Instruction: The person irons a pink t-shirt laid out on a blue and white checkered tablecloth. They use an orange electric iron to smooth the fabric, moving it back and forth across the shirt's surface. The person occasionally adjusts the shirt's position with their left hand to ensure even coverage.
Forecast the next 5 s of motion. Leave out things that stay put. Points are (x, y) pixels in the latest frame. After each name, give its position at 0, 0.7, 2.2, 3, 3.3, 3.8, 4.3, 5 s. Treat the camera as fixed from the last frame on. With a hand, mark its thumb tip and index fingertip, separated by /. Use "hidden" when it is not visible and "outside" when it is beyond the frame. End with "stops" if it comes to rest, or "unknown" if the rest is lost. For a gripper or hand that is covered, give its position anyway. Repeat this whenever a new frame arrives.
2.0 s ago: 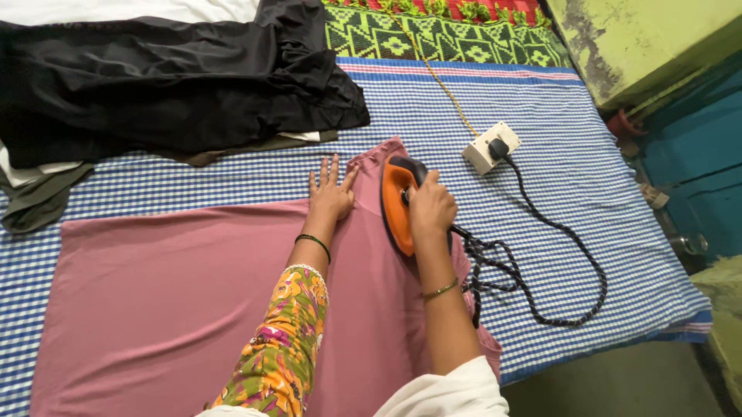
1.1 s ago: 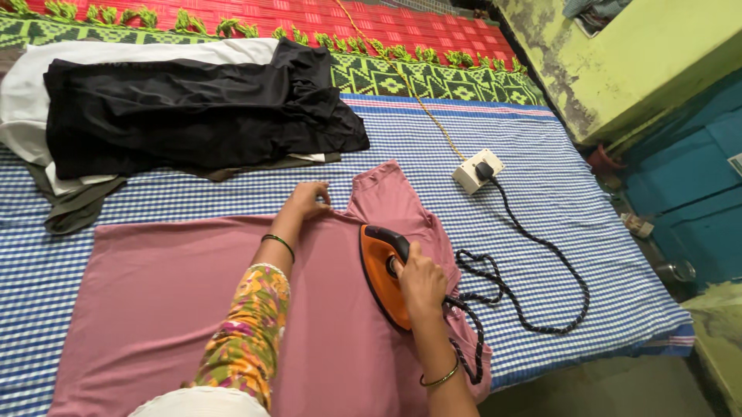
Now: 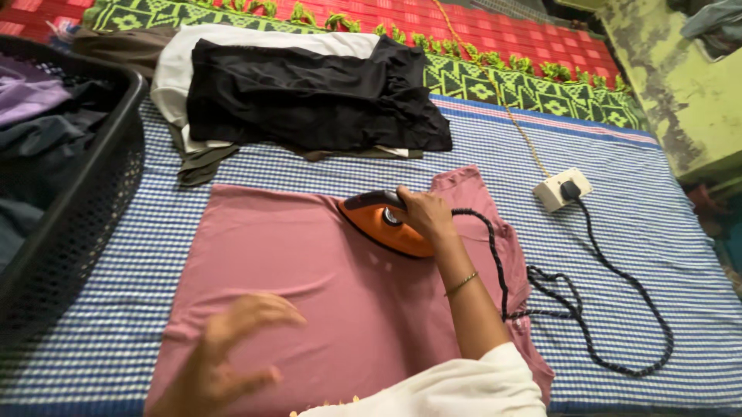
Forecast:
orange and black electric iron: (388, 225) (426, 240) (356, 243) (246, 214) (272, 226) (344, 253) (286, 247) (278, 272)
left hand: (282, 379)/(295, 325) (187, 367)/(138, 320) (180, 373)/(134, 330) (181, 371)/(136, 329) (183, 371)/(141, 327) (181, 366)/(140, 324) (184, 369)/(145, 325) (186, 375)/(146, 328)
right hand: (389, 209)/(406, 198) (432, 229)/(442, 216) (357, 232)/(373, 215) (242, 199)/(256, 183) (269, 213)/(283, 197) (350, 241)/(358, 227) (286, 239)/(298, 219) (284, 265)/(285, 246)

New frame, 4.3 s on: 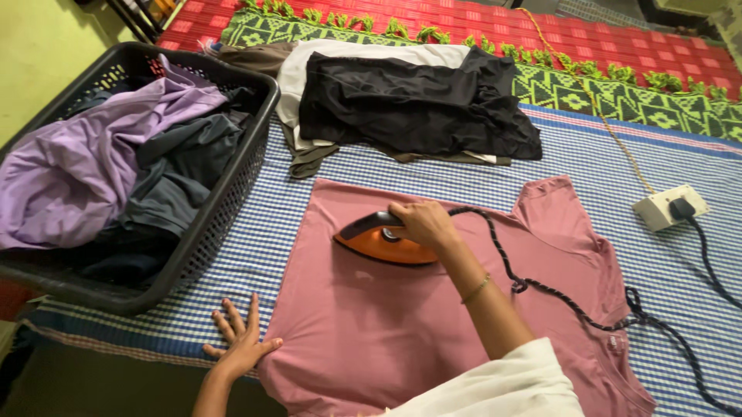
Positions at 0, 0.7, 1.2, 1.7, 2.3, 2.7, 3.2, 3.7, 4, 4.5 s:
orange and black electric iron: (385, 240) (377, 262) (459, 279) (403, 271) (386, 265) (488, 270) (586, 281) (604, 306) (606, 337) (602, 285)
left hand: (282, 343)/(254, 298) (283, 347)/(255, 301) (283, 347)/(255, 302) (288, 349)/(260, 303) (277, 342)/(252, 296) (281, 346)/(255, 298) (283, 345)/(255, 298) (285, 340)/(259, 291) (282, 338)/(286, 322) (279, 344)/(254, 298)
right hand: (386, 232)/(398, 214) (383, 256)/(385, 238) (471, 275)/(472, 255) (406, 267)/(414, 248) (381, 259)/(391, 241) (495, 261)/(505, 249) (593, 271)/(617, 255) (616, 294)/(649, 296) (618, 318)/(658, 333) (621, 263)/(655, 278)

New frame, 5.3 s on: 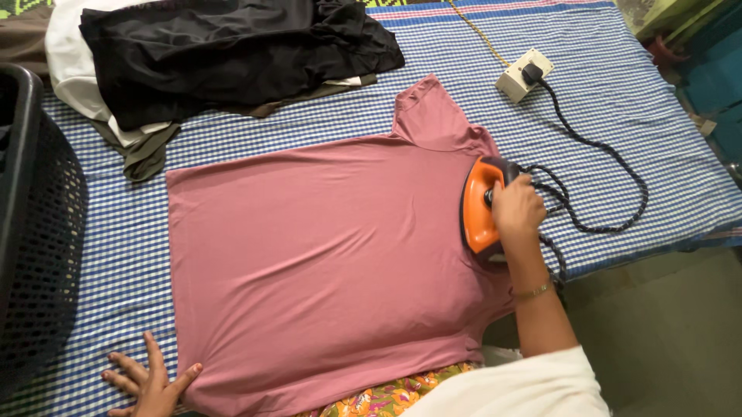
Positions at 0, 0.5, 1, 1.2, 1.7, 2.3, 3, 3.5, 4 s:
orange and black electric iron: (486, 207) (479, 201) (481, 204) (475, 177) (478, 225) (476, 176) (467, 226) (411, 178) (421, 216)
right hand: (495, 182)/(528, 183) (488, 175)/(515, 179) (490, 177)/(518, 183) (485, 153)/(513, 156) (486, 205)/(516, 211) (484, 152)/(513, 155) (476, 216)/(502, 206) (416, 167)/(431, 149) (428, 204)/(438, 191)

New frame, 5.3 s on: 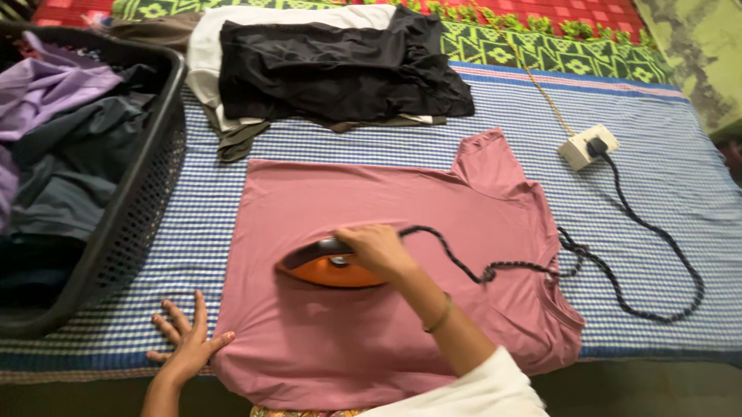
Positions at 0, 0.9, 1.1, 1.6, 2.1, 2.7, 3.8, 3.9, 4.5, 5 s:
orange and black electric iron: (332, 264) (307, 270) (277, 268) (324, 257) (396, 253) (327, 214) (347, 262) (341, 254) (288, 224) (339, 265)
right hand: (340, 256)/(339, 237) (316, 259)/(318, 241) (280, 254)/(284, 242) (333, 242)/(339, 228) (404, 241)/(419, 227) (336, 198)/(342, 185) (358, 251)/(366, 243) (351, 242)/(356, 236) (291, 208)/(296, 203) (347, 254)/(354, 245)

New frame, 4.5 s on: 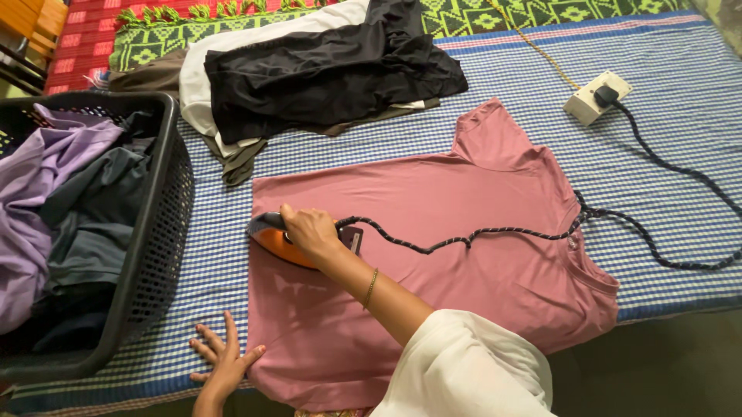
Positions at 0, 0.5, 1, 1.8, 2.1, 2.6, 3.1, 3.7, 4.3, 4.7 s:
orange and black electric iron: (290, 240) (343, 273) (395, 292) (533, 220) outside outside outside stops
left hand: (264, 347)/(226, 315) (264, 346)/(226, 314) (264, 345)/(225, 313) (262, 344)/(222, 308) (264, 340)/(224, 301) (259, 325)/(242, 306) (268, 333)/(243, 300) (269, 332)/(229, 293) (253, 341)/(269, 337) (262, 333)/(235, 297)
right hand: (290, 223)/(293, 217) (350, 260)/(355, 250) (403, 284)/(414, 269) (549, 244)/(563, 237) outside (703, 210)/outside (701, 202)/(737, 201) (697, 203)/(735, 205) (691, 201)/outside (702, 204)/outside

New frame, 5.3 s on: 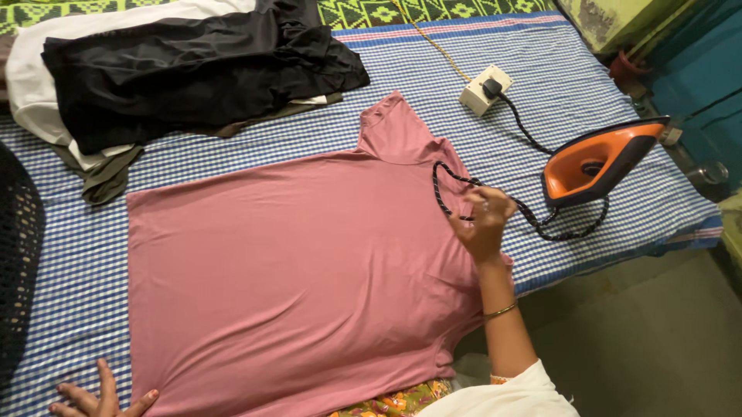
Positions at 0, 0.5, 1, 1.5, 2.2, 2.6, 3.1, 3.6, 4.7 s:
pink t-shirt: (317, 277) (317, 277) (317, 277) (317, 277) (317, 277) (327, 286) (331, 288) (329, 293) (329, 296)
black braided power cord: (481, 189) (504, 184) (522, 166) (519, 173) (520, 182) stops
left hand: (142, 378)/(164, 378) (159, 386)/(162, 366) (167, 383)/(105, 351) (166, 390)/(110, 361) (150, 362)/(120, 357) (156, 368)/(128, 372) (171, 364)/(151, 377) (171, 346)/(167, 343) (199, 406)/(186, 397)
right hand: (455, 208)/(464, 198) (479, 194)/(475, 201) (500, 171)/(504, 170) (476, 191)/(474, 175) (489, 239)/(505, 226) (490, 257)/(518, 243) (483, 269)/(514, 258) (475, 267)/(482, 259) (481, 313)/(496, 311)

